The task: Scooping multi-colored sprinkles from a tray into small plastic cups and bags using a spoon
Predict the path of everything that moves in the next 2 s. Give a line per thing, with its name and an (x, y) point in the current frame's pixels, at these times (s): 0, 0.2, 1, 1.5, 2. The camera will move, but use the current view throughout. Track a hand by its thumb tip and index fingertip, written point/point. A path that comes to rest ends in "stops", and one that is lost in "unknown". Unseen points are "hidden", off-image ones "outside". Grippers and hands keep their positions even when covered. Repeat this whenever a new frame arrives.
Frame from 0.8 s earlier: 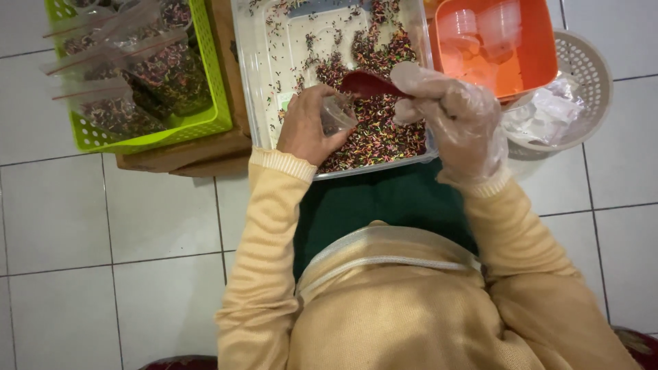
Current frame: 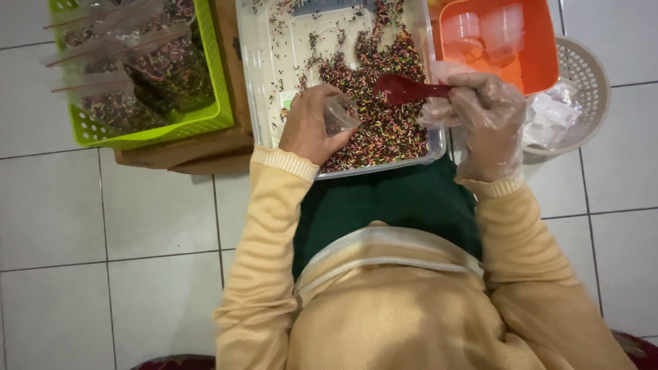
dark red plastic spoon: (413, 90) (383, 86) (411, 89) (408, 73) (410, 87)
right hand: (446, 93)/(439, 83) (422, 90)/(419, 94) (447, 85)/(438, 82) (435, 83)/(430, 83) (434, 88)/(428, 76)

